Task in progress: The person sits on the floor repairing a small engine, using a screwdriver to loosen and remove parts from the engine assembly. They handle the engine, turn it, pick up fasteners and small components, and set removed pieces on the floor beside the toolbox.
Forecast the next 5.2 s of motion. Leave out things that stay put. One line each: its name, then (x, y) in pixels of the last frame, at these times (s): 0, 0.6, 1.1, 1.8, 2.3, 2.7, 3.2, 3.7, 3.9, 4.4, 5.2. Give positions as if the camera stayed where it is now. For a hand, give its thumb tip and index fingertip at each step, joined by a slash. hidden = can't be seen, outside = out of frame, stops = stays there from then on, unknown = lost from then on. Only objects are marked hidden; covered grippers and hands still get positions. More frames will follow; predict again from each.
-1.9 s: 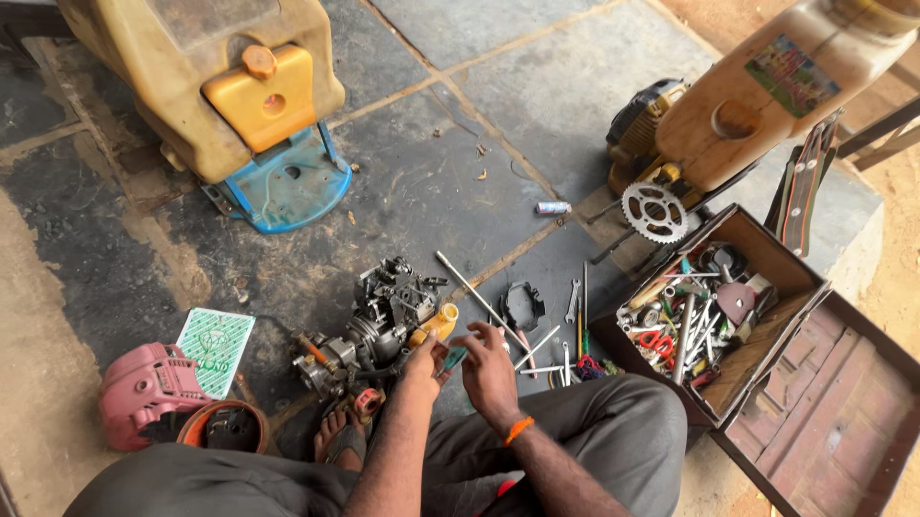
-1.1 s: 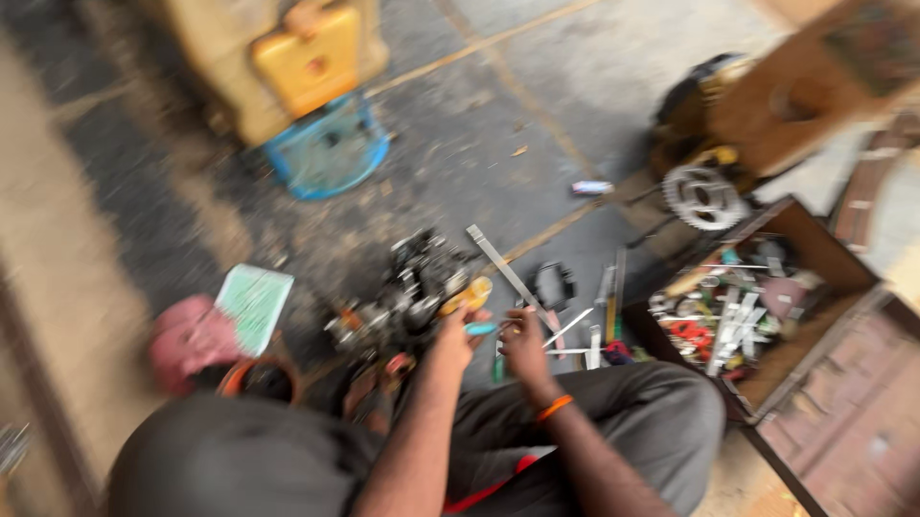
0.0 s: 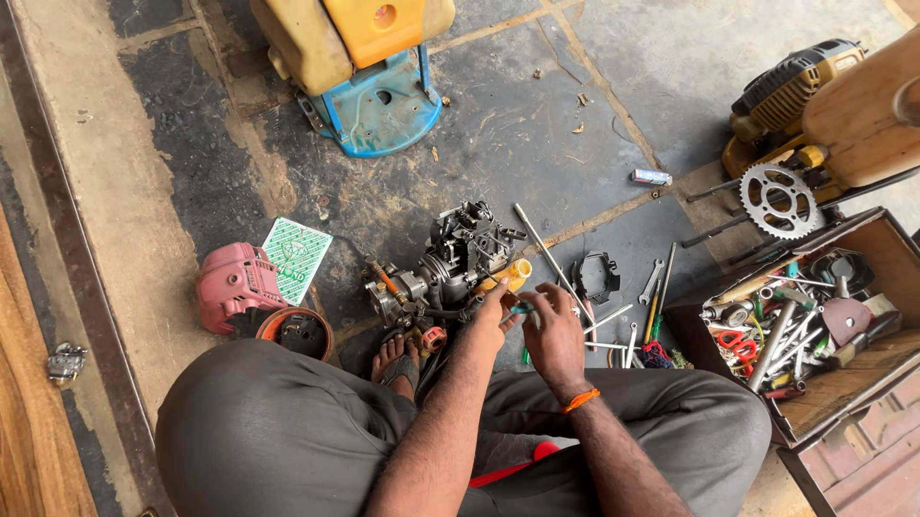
teal T-handle screwdriver: (520, 309) (516, 317) (527, 303) (528, 306) hidden hidden hidden (552, 355) (526, 404) (492, 289) (519, 296)
left hand: (509, 267)/(514, 281) (505, 269)/(517, 281) (502, 271)/(523, 274) (504, 273)/(512, 277) (512, 270)/(524, 276) (511, 277)/(521, 280) (512, 282)/(520, 280) (545, 320)/(561, 320) (529, 380)/(528, 377) (498, 265)/(488, 273) (518, 270)/(518, 272)
right hand: (534, 321)/(527, 296) (518, 310)/(520, 308) (558, 291)/(536, 307) (545, 281)/(546, 284) (495, 270)/(508, 274) (491, 266)/(504, 274) (488, 265)/(501, 277) (480, 262)/(490, 277) (479, 262)/(492, 275) (477, 263)/(483, 270) (534, 260)/(532, 284)

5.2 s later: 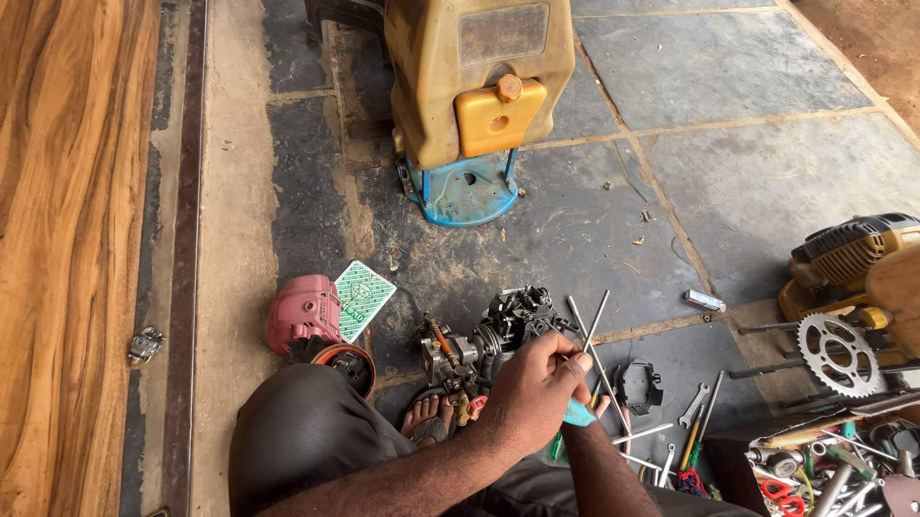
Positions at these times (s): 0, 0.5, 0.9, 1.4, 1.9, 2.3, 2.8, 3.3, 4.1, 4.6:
teal T-handle screwdriver: (578, 385) (570, 375) (531, 351) (539, 355) (541, 347) (526, 332) (542, 341) (543, 344) (532, 355) (574, 378)
left hand: (583, 360)/(580, 362) (575, 349)/(573, 356) (536, 331)/(544, 334) (547, 332)/(553, 336) (550, 324)/(557, 328) (534, 308)/(538, 309) (550, 323)/(554, 316) (551, 321)/(557, 315) (536, 334)/(540, 335) (566, 357)/(571, 367)
right hand: (584, 354)/(577, 376) (568, 349)/(558, 358) (529, 354)/(540, 351) (526, 358)/(540, 352) (523, 361)/(529, 366) (528, 356)/(533, 353) (528, 365)/(536, 357) (541, 362)/(546, 356) (637, 365)/(624, 364) (580, 387)/(561, 380)

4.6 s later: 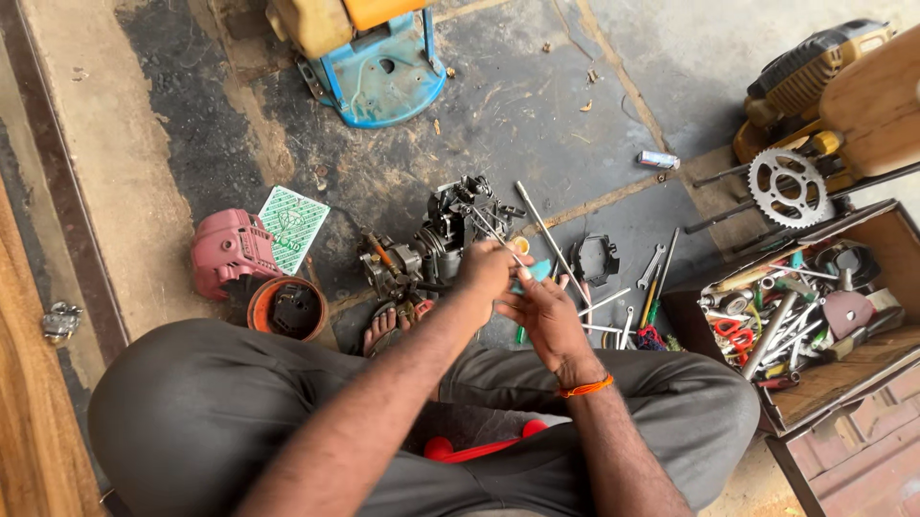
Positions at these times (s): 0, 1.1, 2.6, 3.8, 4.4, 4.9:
teal T-handle screwdriver: (522, 264) (519, 239) (519, 246) (518, 244) (520, 246) (509, 243)
left hand: (512, 245)/(520, 254) (477, 230)/(462, 206) (469, 223)/(474, 205) (470, 224)/(465, 200) (470, 224)/(472, 208) (470, 222)/(471, 207)
right hand: (527, 272)/(509, 269) (514, 245)/(508, 243) (522, 259)/(529, 256) (539, 247)/(539, 241) (536, 262)/(540, 254) (522, 259)/(526, 249)

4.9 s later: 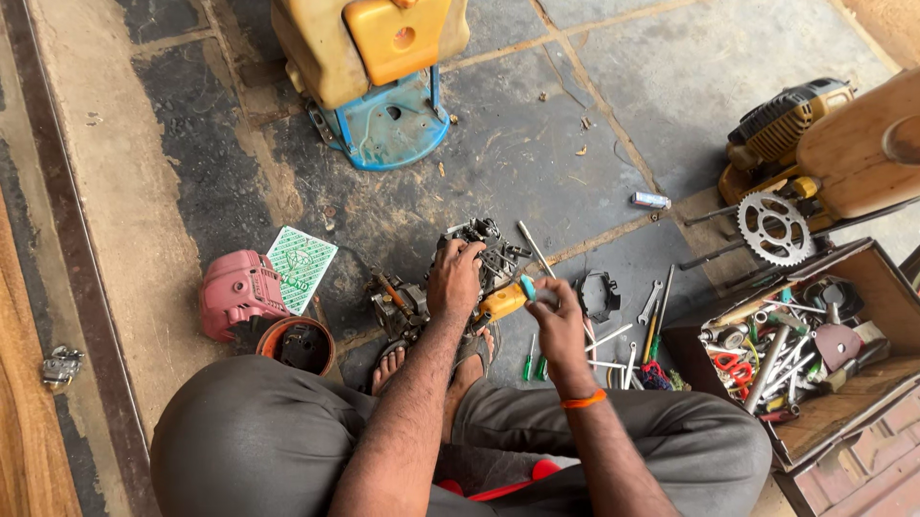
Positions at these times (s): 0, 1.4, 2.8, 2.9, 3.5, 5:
teal T-handle screwdriver: (517, 281) (525, 280) (520, 280) (524, 279) (521, 279) (528, 303)
right hand: (531, 297)/(533, 288) (527, 295)/(529, 283) (522, 300)/(534, 268) (520, 303)/(551, 272) (527, 291)/(520, 267) (537, 315)/(526, 302)

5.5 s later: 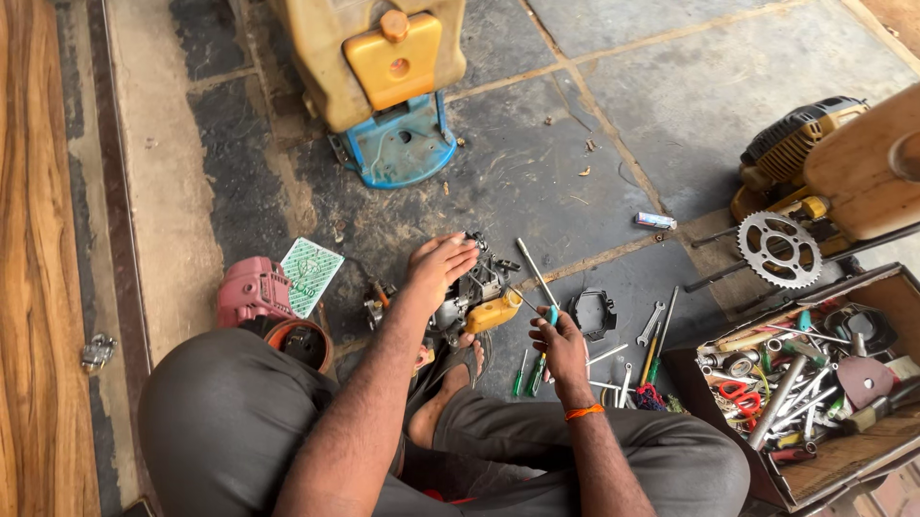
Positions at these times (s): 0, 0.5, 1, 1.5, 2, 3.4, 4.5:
teal T-handle screwdriver: (542, 312) (543, 314) (545, 315) (578, 338) (567, 383) (572, 377) (538, 391)
small metal screw: hidden (519, 223) (539, 226) (516, 366) (509, 393) (506, 384) hidden
left hand: (455, 238)/(463, 235) (505, 221)/(512, 217) (527, 228)/(531, 222) (494, 371)/(501, 354) (477, 383)/(491, 380) (492, 395)/(484, 368) (483, 391)/(480, 378)
right hand: (542, 322)/(537, 312) (545, 326)/(541, 315) (547, 329)/(542, 319) (564, 345)/(554, 345) (521, 409)/(524, 392) (520, 398)/(527, 381) (504, 398)/(500, 386)

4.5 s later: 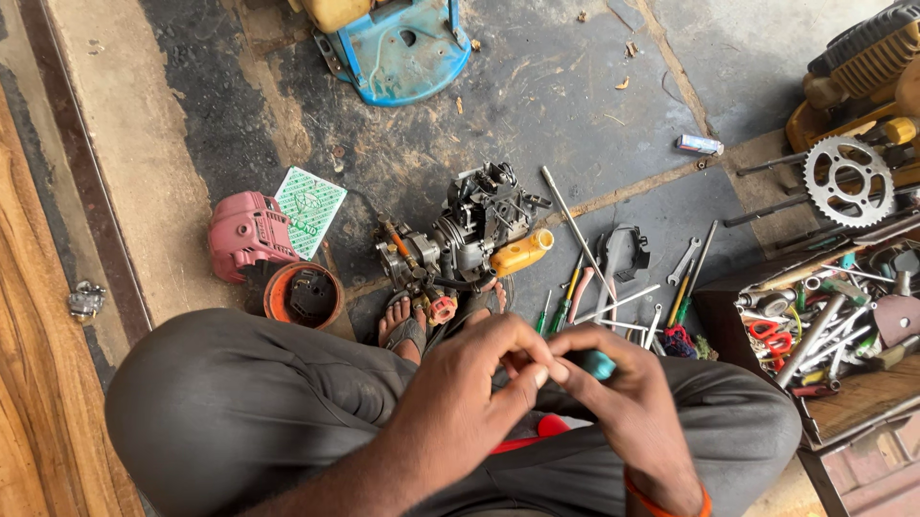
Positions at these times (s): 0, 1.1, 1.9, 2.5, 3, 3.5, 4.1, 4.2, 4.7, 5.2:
teal T-handle screwdriver: (592, 362) (610, 257) (580, 267) (577, 273) (578, 262) (525, 192) hidden hidden hidden (500, 178)
left hand: (541, 375)/(537, 359) (428, 276)/(453, 299) (471, 285)/(487, 298) (448, 288)/(468, 305) (471, 285)/(489, 299) (427, 248)/(458, 260) (350, 236)/(439, 241) stops
right hand: (554, 369)/(547, 354) (605, 263)/(602, 246) (571, 285)/(571, 283) (558, 285)/(565, 279) (563, 261)/(575, 260) (520, 202)/(524, 198) (510, 196)/(517, 195) (511, 197)/(520, 197) (514, 194)/(521, 202) (506, 199)/(509, 197)

